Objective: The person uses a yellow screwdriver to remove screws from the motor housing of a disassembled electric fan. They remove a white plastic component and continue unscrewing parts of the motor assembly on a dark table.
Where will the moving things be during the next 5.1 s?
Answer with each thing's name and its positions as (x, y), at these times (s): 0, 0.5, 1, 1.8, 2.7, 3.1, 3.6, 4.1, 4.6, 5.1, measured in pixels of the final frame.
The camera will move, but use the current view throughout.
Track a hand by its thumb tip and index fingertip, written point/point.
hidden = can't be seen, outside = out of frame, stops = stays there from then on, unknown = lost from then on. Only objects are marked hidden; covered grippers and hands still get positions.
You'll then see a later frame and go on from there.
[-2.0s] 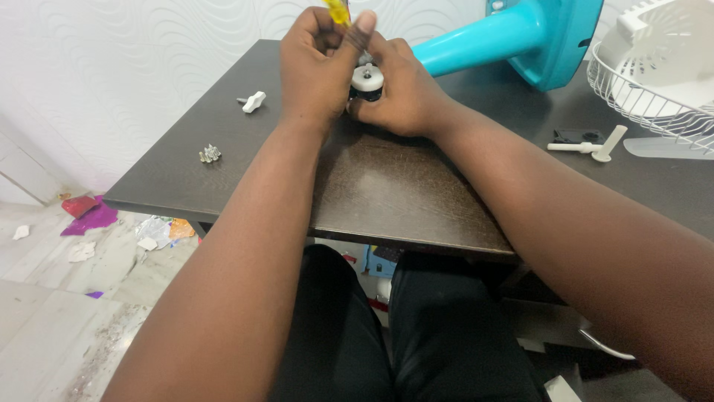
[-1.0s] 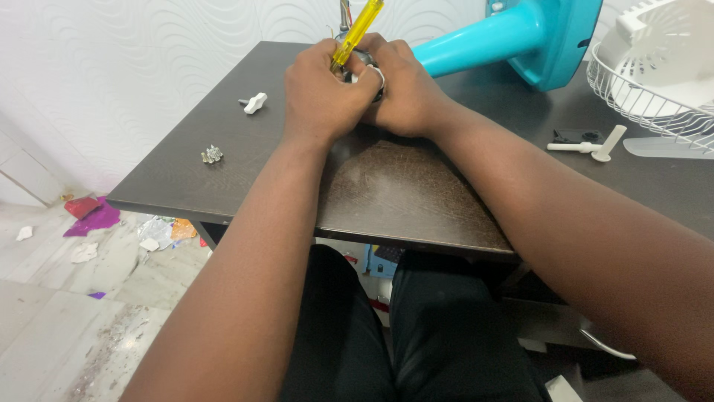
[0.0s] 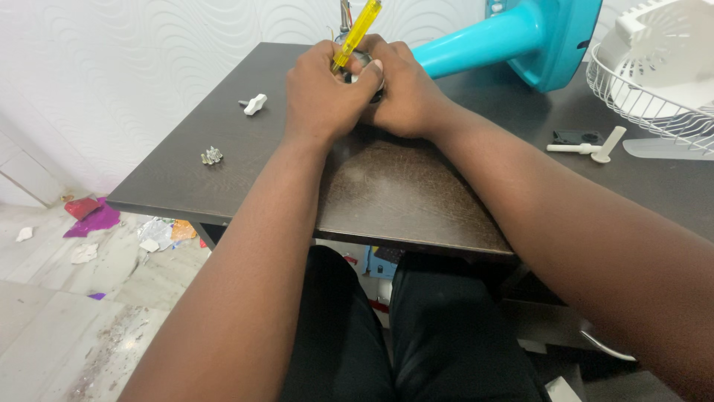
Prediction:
yellow screwdriver: (351, 41) (354, 45) (353, 44) (355, 46) (344, 39) (313, 78) (297, 105) (282, 84) (325, 93) (325, 57)
fan motor on teal stand: (359, 67) (361, 68) (360, 68) (360, 68) (360, 71) (352, 76) (351, 76) (352, 75) (345, 77) (348, 83)
left hand: (371, 70)/(353, 74) (367, 73)/(355, 75) (369, 71)/(355, 74) (368, 71)/(356, 75) (356, 54)/(344, 69) (319, 91)/(300, 107) (300, 118)/(282, 123) (284, 93)/(273, 100) (331, 103)/(320, 96) (307, 121)/(288, 105)
right hand: (352, 112)/(355, 43) (353, 108)/(354, 45) (352, 108)/(351, 53) (354, 110)/(355, 37) (352, 109)/(355, 42) (354, 111)/(345, 44) (354, 113)/(347, 44) (348, 110)/(355, 42) (344, 93)/(325, 67) (345, 75)/(339, 52)

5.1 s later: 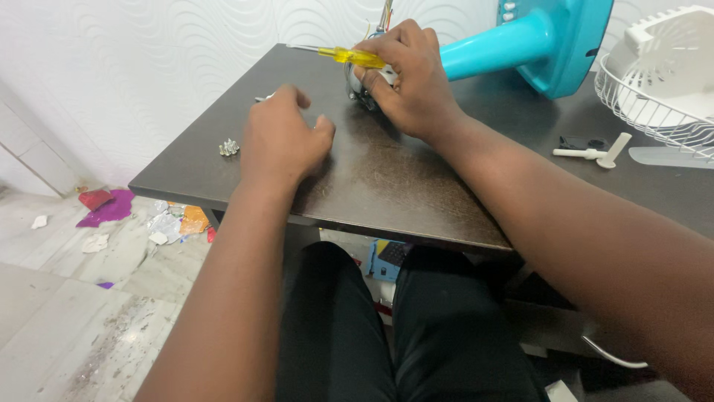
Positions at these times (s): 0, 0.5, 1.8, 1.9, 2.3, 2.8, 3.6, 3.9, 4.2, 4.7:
yellow screwdriver: (344, 55) (344, 57) (346, 57) (347, 57) (347, 57) (348, 55) (350, 55) (349, 53) (421, 13) (434, 13)
fan motor on teal stand: (364, 80) (364, 80) (366, 82) (366, 82) (365, 82) (366, 80) (367, 80) (367, 80) (379, 73) (379, 73)
left hand: (323, 116)/(305, 100) (322, 124)/(310, 124) (238, 126)/(239, 137) (235, 121)/(243, 134) (229, 80)/(249, 138) (227, 77)/(250, 135) (238, 152)/(245, 143) (238, 149)/(242, 141) (233, 124)/(242, 129) (377, 81)/(351, 63)
right hand: (361, 73)/(357, 50) (361, 74)/(358, 54) (363, 75)/(362, 56) (363, 75)/(363, 56) (363, 75)/(363, 56) (363, 73)/(364, 55) (365, 74)/(366, 56) (362, 72)/(365, 53) (407, 25)/(412, 46) (425, 25)/(417, 53)

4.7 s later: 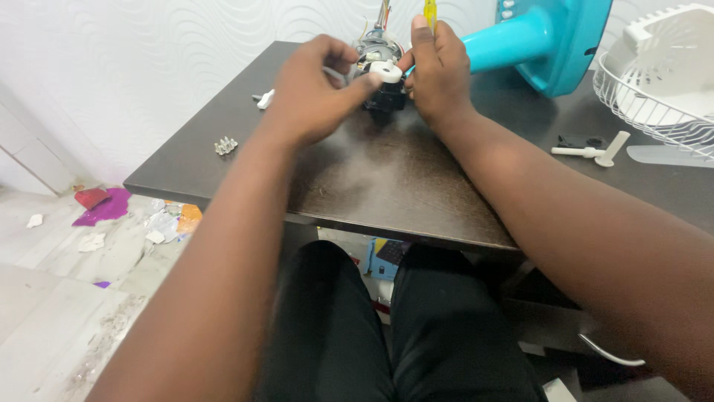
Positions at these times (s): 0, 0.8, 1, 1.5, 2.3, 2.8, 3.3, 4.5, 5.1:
yellow screwdriver: (430, 11) (434, 10) (436, 10) (432, 9) (425, 14) (398, 12) (421, 62) (422, 120) (422, 120)
white round plastic gear cap: (386, 71) (384, 72) (385, 71) (380, 62) (333, 82) (337, 81) (342, 74) (390, 67) (490, 102)
left hand: (373, 81)/(347, 62) (392, 87)/(362, 70) (392, 87)/(362, 70) (388, 79)/(361, 58) (344, 95)/(309, 66) (349, 94)/(324, 73) (352, 92)/(332, 64) (395, 90)/(381, 48) (485, 118)/(481, 82)
right hand: (421, 24)/(413, 52) (424, 19)/(413, 44) (427, 19)/(413, 44) (422, 17)/(407, 39) (413, 22)/(404, 45) (400, 25)/(401, 66) (429, 70)/(438, 59) (400, 68)/(398, 58) (497, 101)/(496, 97)

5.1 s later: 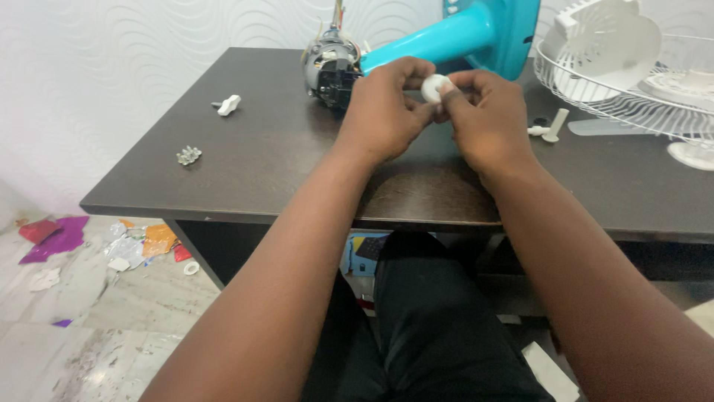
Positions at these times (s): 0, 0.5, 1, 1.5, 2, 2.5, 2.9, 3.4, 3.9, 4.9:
white round plastic gear cap: (435, 88) (496, 126) (539, 134) (530, 138) stops
white knob with metal bolt: (228, 105) (228, 105) (228, 105) (228, 105) (228, 105) (228, 105) (228, 105) hidden hidden (451, 119)
left hand: (434, 105)/(427, 71) (495, 145)/(483, 120) (528, 146)/(518, 119) (515, 139)/(512, 125) (423, 139)/(427, 131) (306, 122)/(295, 113) (268, 112)/(220, 87) (260, 100)/(254, 99) (320, 121)/(318, 120) (451, 122)/(442, 115)
right hand: (443, 88)/(442, 85) (497, 128)/(509, 129) (542, 136)/(547, 145) (532, 136)/(542, 142) (426, 140)/(441, 141) (344, 148)/(351, 143) (342, 144)/(349, 142) (343, 146)/(348, 143) (367, 128)/(370, 127) (450, 130)/(468, 138)

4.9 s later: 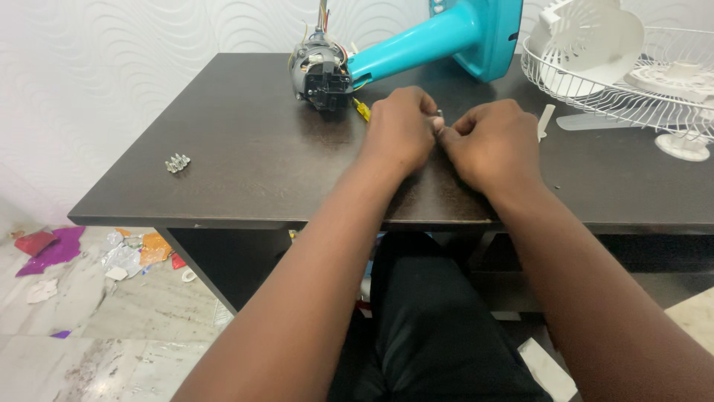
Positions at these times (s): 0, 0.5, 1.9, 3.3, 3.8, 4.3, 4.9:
yellow screwdriver: (363, 109) (363, 109) (363, 109) (363, 109) (363, 109) (350, 104) (357, 91)
white knob with metal bolt: (438, 117) (467, 126) (482, 120) hidden (486, 121) stops
fan motor on teal stand: (320, 71) (320, 71) (320, 71) (320, 71) (320, 71) (311, 67) (305, 61)
left hand: (440, 120)/(431, 114) (454, 135)/(449, 114) (471, 117)/(468, 119) (446, 92)/(437, 84) (323, 33)/(281, 9) (339, 87)/(290, 41) (337, 77)/(268, 39)
right hand: (439, 128)/(457, 136) (468, 138)/(476, 137) (480, 141)/(481, 128) (460, 145)/(464, 139) (378, 131)/(390, 113) (368, 111)/(383, 117) (370, 83)/(376, 100)

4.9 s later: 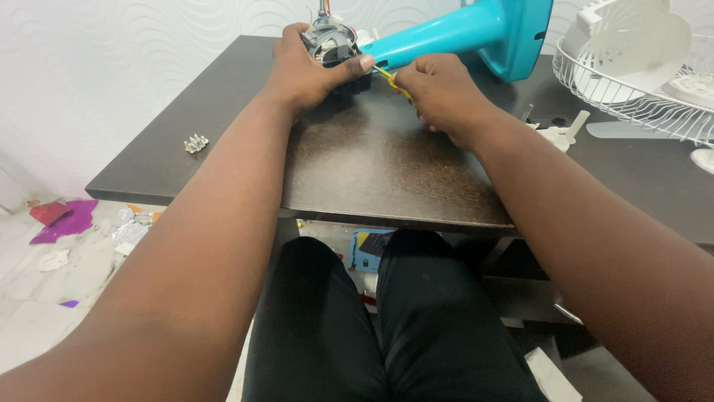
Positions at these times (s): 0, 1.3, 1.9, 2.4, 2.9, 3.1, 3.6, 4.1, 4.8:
yellow screwdriver: (396, 84) (392, 84) (394, 77) (393, 82) (389, 73) (394, 76) (385, 70) (399, 73) (399, 72)
left hand: (366, 70)/(298, 27) (367, 87)/(306, 37) stops
right hand: (400, 78)/(405, 96) (390, 71)/(393, 95) (384, 79)/(406, 78) (398, 67)/(388, 99) (385, 81)/(407, 85) (382, 74)/(401, 85) (393, 73)/(405, 89) (393, 76)/(404, 73) (394, 78)/(401, 63)

